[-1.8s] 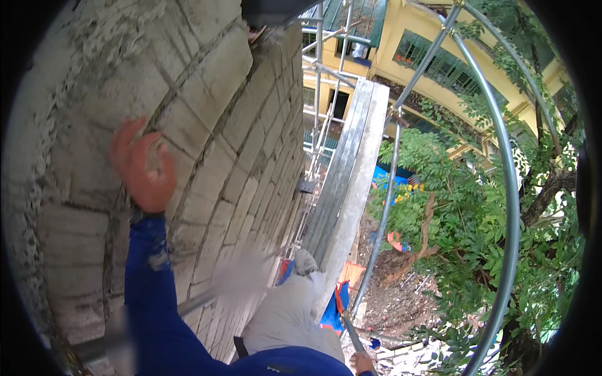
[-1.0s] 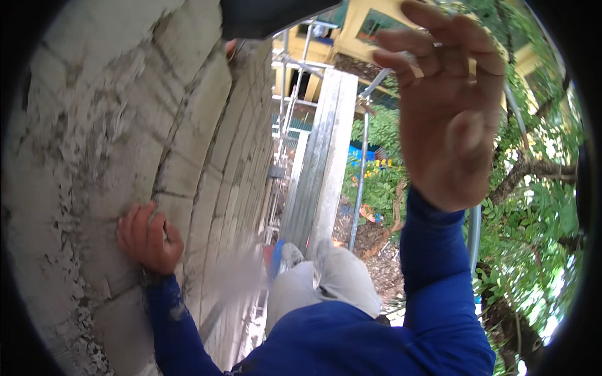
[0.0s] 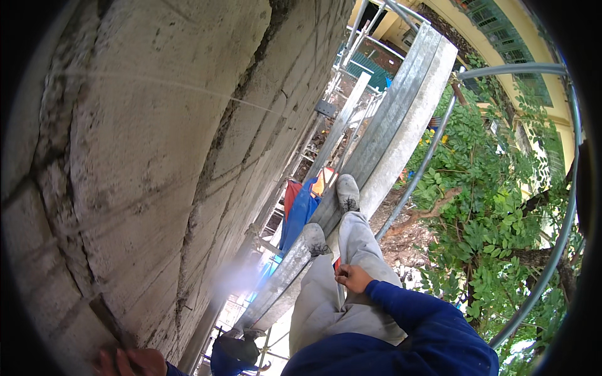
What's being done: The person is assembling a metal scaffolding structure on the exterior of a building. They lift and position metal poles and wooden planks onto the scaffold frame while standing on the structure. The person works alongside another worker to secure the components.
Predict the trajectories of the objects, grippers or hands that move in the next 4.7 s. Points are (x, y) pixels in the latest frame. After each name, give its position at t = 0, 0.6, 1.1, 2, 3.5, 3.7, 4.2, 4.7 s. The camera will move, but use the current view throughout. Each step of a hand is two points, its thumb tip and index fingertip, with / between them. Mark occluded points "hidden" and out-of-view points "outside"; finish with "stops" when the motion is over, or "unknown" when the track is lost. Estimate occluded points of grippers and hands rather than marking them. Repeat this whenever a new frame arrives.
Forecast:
left hand: (128, 353)/(117, 349) (123, 347)/(118, 348) (119, 344)/(121, 348) (130, 357)/(122, 352) outside outside (150, 375)/outside outside
right hand: (336, 279)/(338, 276) (336, 275)/(338, 272) (342, 270)/(345, 269) (335, 262)/(336, 257) (316, 274)/(319, 270) (314, 274)/(317, 269) (311, 273)/(315, 269) (310, 275)/(313, 271)

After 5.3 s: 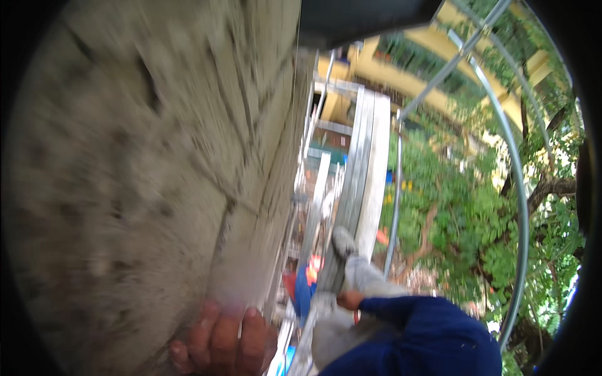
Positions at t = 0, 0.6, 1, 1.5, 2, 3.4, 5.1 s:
left hand: (257, 319)/(254, 316) (254, 296)/(249, 284) (246, 294)/(240, 286) (252, 309)/(238, 294) unknown
right hand: (335, 305)/(335, 302) (356, 277)/(356, 274) (356, 261)/(355, 260) (351, 237)/(351, 235) (329, 196)/(324, 195) (326, 171)/(321, 170) unknown

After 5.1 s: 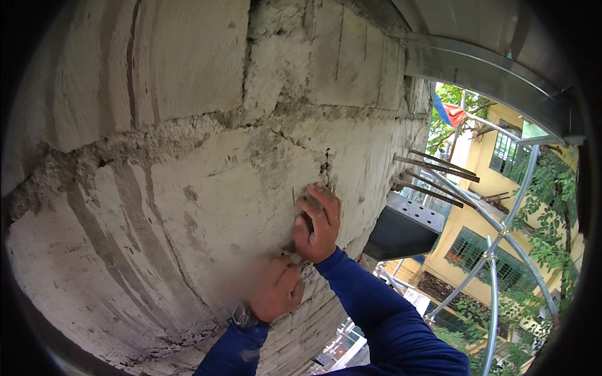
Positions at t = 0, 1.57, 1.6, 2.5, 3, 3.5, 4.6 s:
left hand: (292, 277)/(294, 272) (303, 291)/(297, 282) (298, 298)/(292, 290) unknown
right hand: (299, 216)/(299, 202) (304, 206)/(301, 187) (303, 205)/(300, 186) (292, 198)/(289, 186) (287, 192)/(285, 181) unknown

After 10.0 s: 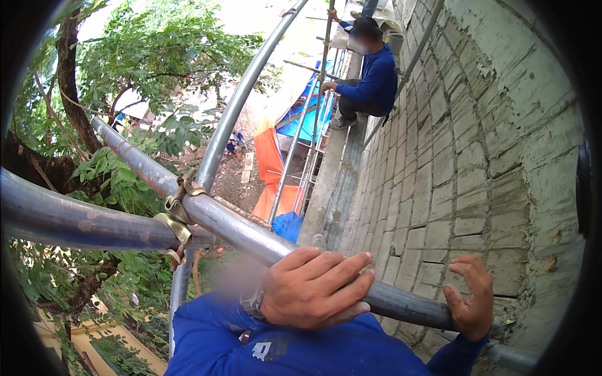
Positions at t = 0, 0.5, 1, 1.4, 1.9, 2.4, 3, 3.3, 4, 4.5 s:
small thin nail-like stick: hidden hidden hidden hidden hidden hidden (468, 281) (462, 269) hidden hidden
left hand: (370, 301)/(369, 275) (368, 301)/(367, 274) (369, 301)/(368, 275) (368, 301)/(368, 274) (367, 302)/(366, 275) (369, 302)/(367, 274) (320, 317)/(328, 309) (194, 297)/(183, 283) (194, 269)/(175, 247) (196, 272)/(186, 251)

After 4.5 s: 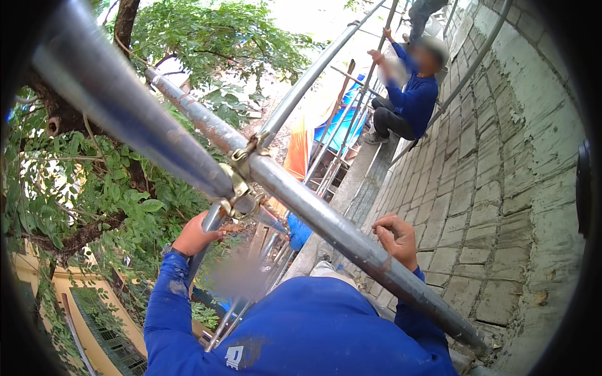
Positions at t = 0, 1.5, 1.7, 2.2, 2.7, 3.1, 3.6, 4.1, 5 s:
small thin nail-like stick: hidden hidden hidden hidden hidden hidden (377, 46) (335, 40) (321, 39)
left hand: (221, 235)/(216, 214) (237, 278)/(233, 269) (253, 254)/(245, 241) (277, 210)/(262, 198) (259, 220)/(247, 215) (253, 235)/(247, 237) (249, 246)/(245, 256) (261, 237)/(258, 248) (326, 58)/(316, 46)
right hand: (378, 230)/(377, 227) (261, 213)/(261, 204) (260, 213)/(260, 203) (257, 219)/(253, 205) (249, 236)/(234, 220) (317, 165)/(313, 165) (376, 47)/(376, 43) (335, 41)/(334, 39) (321, 42)/(323, 41)

